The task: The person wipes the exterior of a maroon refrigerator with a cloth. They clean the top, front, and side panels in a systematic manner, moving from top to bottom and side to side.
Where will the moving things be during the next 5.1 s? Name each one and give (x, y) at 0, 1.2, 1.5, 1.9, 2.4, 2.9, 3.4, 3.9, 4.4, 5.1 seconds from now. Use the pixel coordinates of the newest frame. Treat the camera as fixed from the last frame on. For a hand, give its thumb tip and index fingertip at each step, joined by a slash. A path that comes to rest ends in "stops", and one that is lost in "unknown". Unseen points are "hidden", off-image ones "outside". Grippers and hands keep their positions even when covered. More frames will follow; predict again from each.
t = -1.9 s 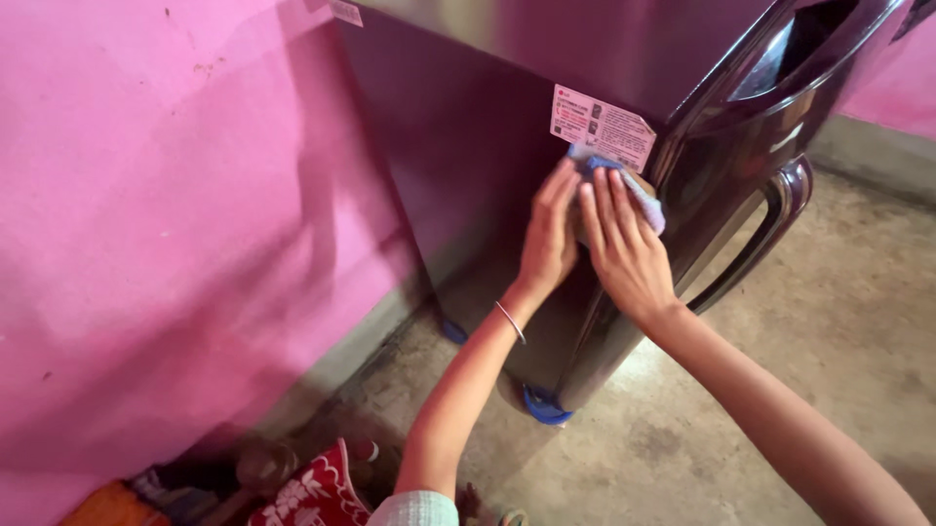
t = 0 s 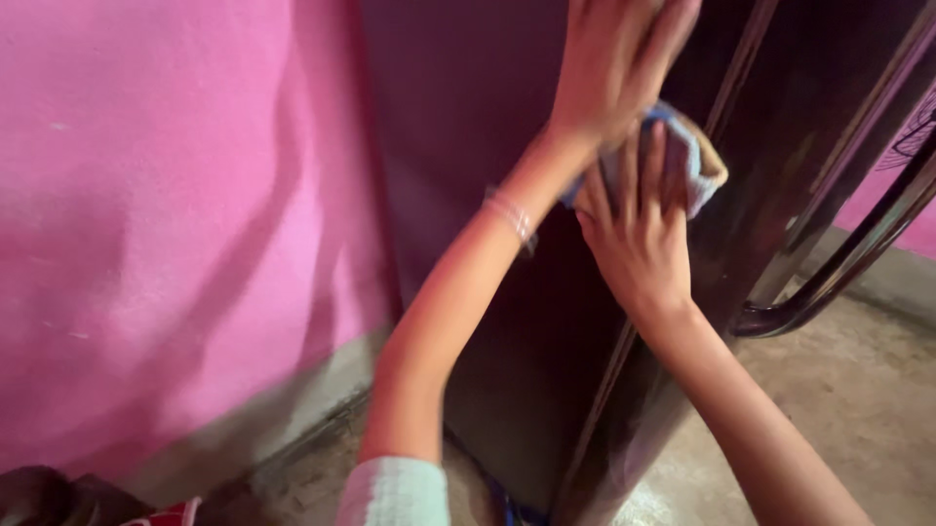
blue and lilac cleaning cloth: (651, 164) (602, 255) (617, 147) (628, 87) (573, 202) (685, 62) (569, 268) (643, 63) (613, 130) (569, 118)
left hand: (678, 23)/outside (593, 195)/(589, 129) (566, 185)/(554, 123) (508, 192)/(492, 134) (516, 214)/(505, 157) (535, 226)/(523, 171) (547, 228)/(522, 172) (551, 235)/(521, 183) (536, 205)/(527, 160) (617, 136)/(577, 83)
right hand: (585, 214)/(591, 151) (579, 293)/(566, 245) (579, 212)/(557, 145) (566, 170)/(570, 85) (576, 253)/(529, 208) (628, 117)/(617, 52) (565, 305)/(542, 258) (630, 94)/(623, 29) (575, 179)/(554, 106) (646, 143)/(628, 107)

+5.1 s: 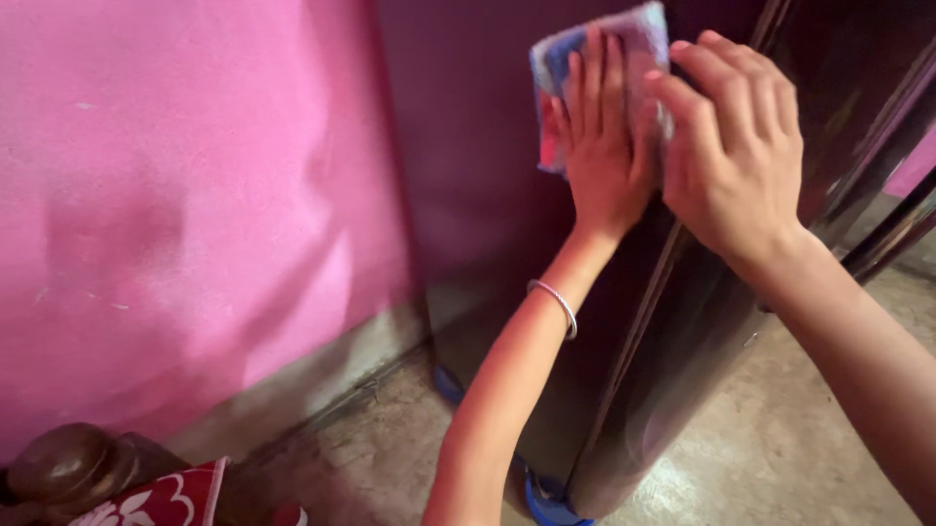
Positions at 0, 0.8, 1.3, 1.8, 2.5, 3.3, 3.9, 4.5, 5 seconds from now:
blue and lilac cleaning cloth: (601, 91) (524, 214) (525, 95) (431, 136) (458, 138) (420, 74) (454, 248) (465, 156) (495, 239)
left hand: (651, 107)/(610, 54) (550, 218)/(516, 186) (571, 90)/(524, 46) (434, 119)/(408, 109) (481, 116)/(448, 97) (432, 55)/(402, 40) (449, 229)/(431, 230) (481, 148)/(451, 122) (504, 224)/(473, 214)
right hand: (681, 114)/(663, 77) (644, 135)/(619, 103) (583, 168)/(576, 110) (571, 199)/(578, 130) (554, 183)/(569, 113) (577, 185)/(574, 120) (580, 180)/(575, 126) (580, 181)/(574, 123) (584, 182)/(582, 131)

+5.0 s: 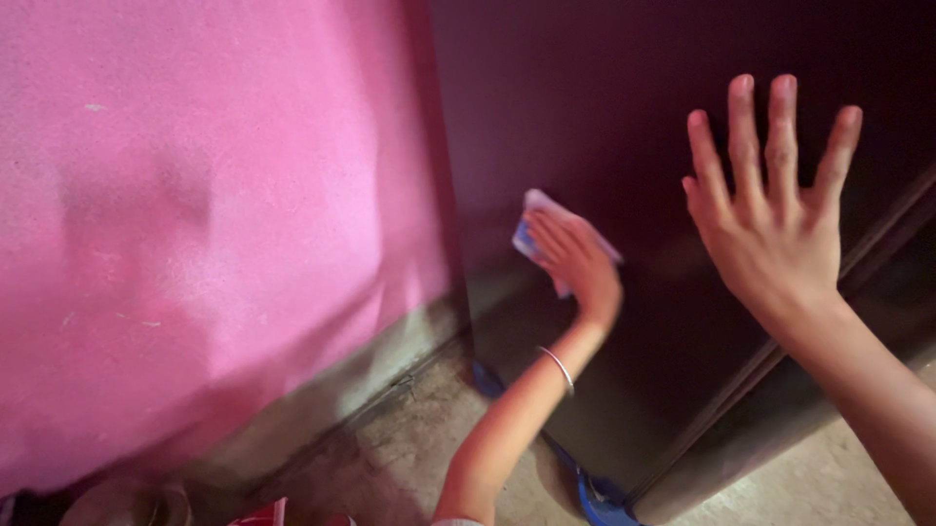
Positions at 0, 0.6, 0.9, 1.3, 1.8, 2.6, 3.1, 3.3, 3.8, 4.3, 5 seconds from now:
blue and lilac cleaning cloth: (562, 241) (602, 191) (663, 193) (770, 195) (776, 215) (713, 259) (738, 161) (704, 177) (625, 148) (658, 275) (577, 163)
left hand: (575, 225)/(535, 212) (639, 172)/(577, 153) (672, 199)/(647, 158) (637, 209)/(640, 171) (694, 152)/(682, 101) (700, 161)/(662, 100) (676, 191)/(658, 135) (694, 200)/(686, 137) (675, 153)/(638, 106) (716, 301)/(686, 250) (615, 168)/(582, 130)
right hand: (699, 185)/(711, 125) (699, 184)/(705, 119) (727, 218)/(709, 185) (688, 238)/(692, 169) (681, 255)/(707, 187) (679, 296)/(661, 241) (672, 194)/(676, 125) (691, 208)/(713, 142) (765, 170)/(769, 124) (769, 157)/(739, 115) (713, 211)/(678, 162)

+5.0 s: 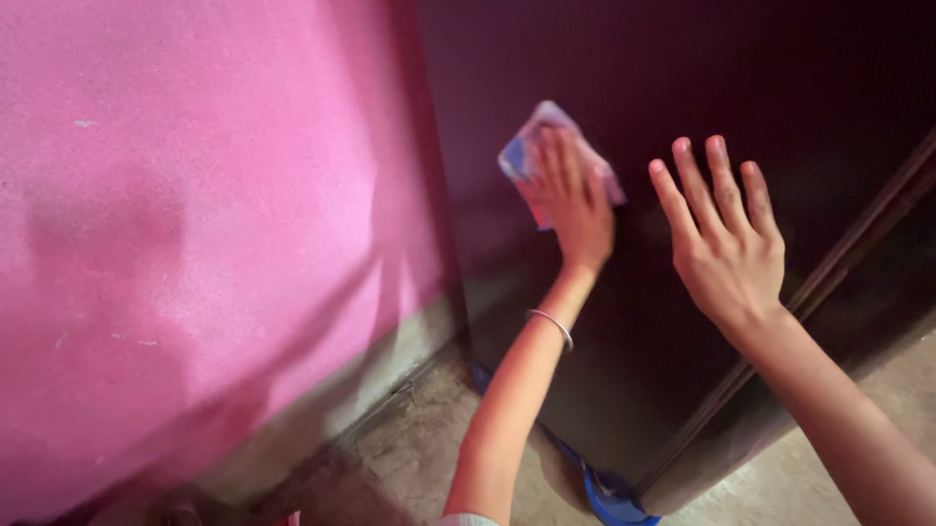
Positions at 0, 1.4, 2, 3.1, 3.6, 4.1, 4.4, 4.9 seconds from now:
blue and lilac cleaning cloth: (557, 167) (455, 173) (613, 301) (690, 234) (645, 294) (717, 232) (797, 128) (716, 272)
left hand: (596, 169)/(561, 133) (469, 171)/(443, 153) (659, 317)/(619, 279) (600, 241)/(599, 222) (605, 242)/(604, 224) (624, 240)/(589, 224) (629, 242)/(593, 221) (630, 259)/(600, 230)
right hand: (697, 207)/(658, 160) (686, 222)/(638, 176) (686, 226)/(644, 173) (639, 273)/(634, 212) (629, 321)/(602, 279) (670, 275)/(659, 212) (715, 153)/(736, 87) (661, 291)/(675, 243)

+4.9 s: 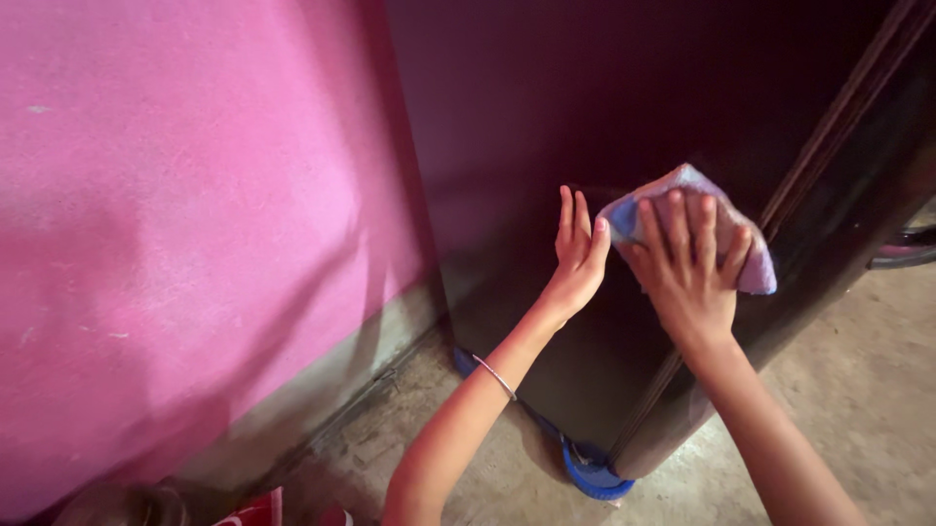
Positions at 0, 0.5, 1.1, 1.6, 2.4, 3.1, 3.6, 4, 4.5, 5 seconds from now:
blue and lilac cleaning cloth: (687, 231) (666, 292) (698, 206) (789, 21) (581, 209) (495, 183) (507, 214) (536, 241) (442, 212) (564, 307)
left hand: (603, 220)/(575, 194) (624, 232)/(575, 193) (605, 230)/(577, 197) (592, 227)/(572, 194) (567, 238)/(551, 196) (534, 172)/(495, 154) (526, 214)/(498, 189) (554, 241)/(528, 215) (442, 205)/(424, 193) (575, 304)/(544, 288)
right hand: (636, 252)/(648, 203) (616, 307)/(624, 269) (644, 230)/(655, 181) (728, 41)/outside (559, 241)/(553, 189) (627, 201)/(582, 175) (627, 206)/(589, 169) (623, 206)/(588, 167) (628, 211)/(592, 173) (615, 218)/(591, 176)

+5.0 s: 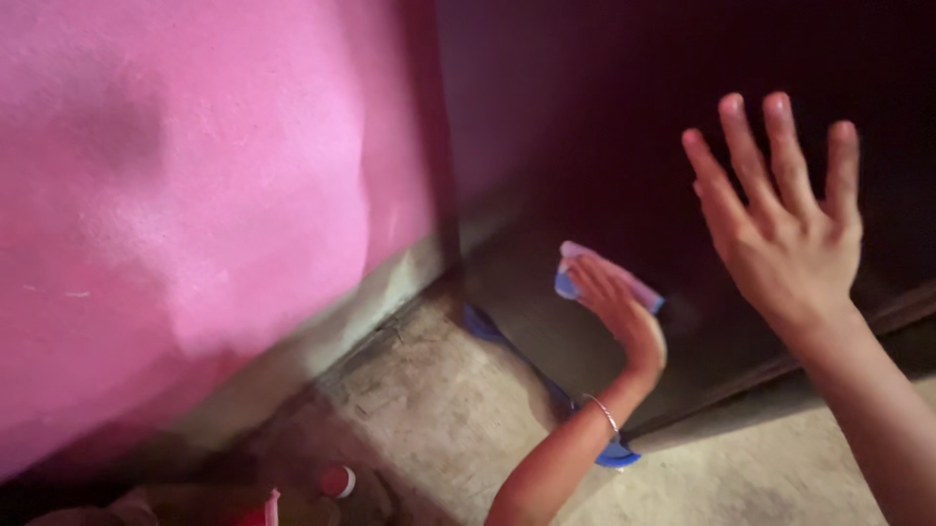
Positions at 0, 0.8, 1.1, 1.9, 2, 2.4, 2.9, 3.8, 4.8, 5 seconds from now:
blue and lilac cleaning cloth: (603, 281) (648, 229) (655, 237) (598, 247) (638, 285) (668, 297) (551, 219) (568, 283) (602, 232) (544, 191)
left hand: (618, 279)/(579, 257) (710, 237)/(653, 199) (738, 254)/(665, 213) (612, 251)/(580, 223) (657, 289)/(621, 258) (705, 309)/(666, 271) (564, 217)/(533, 195) (570, 268)/(543, 257) (630, 229)/(580, 211) (558, 179)/(520, 166)
right hand: (708, 188)/(690, 132) (731, 237)/(705, 181) (719, 242)/(700, 177) (708, 235)/(710, 175) (705, 237)/(705, 176) (711, 233)/(703, 179) (704, 234)/(701, 178) (693, 252)/(683, 204) (705, 244)/(684, 192) (704, 245)/(685, 192)

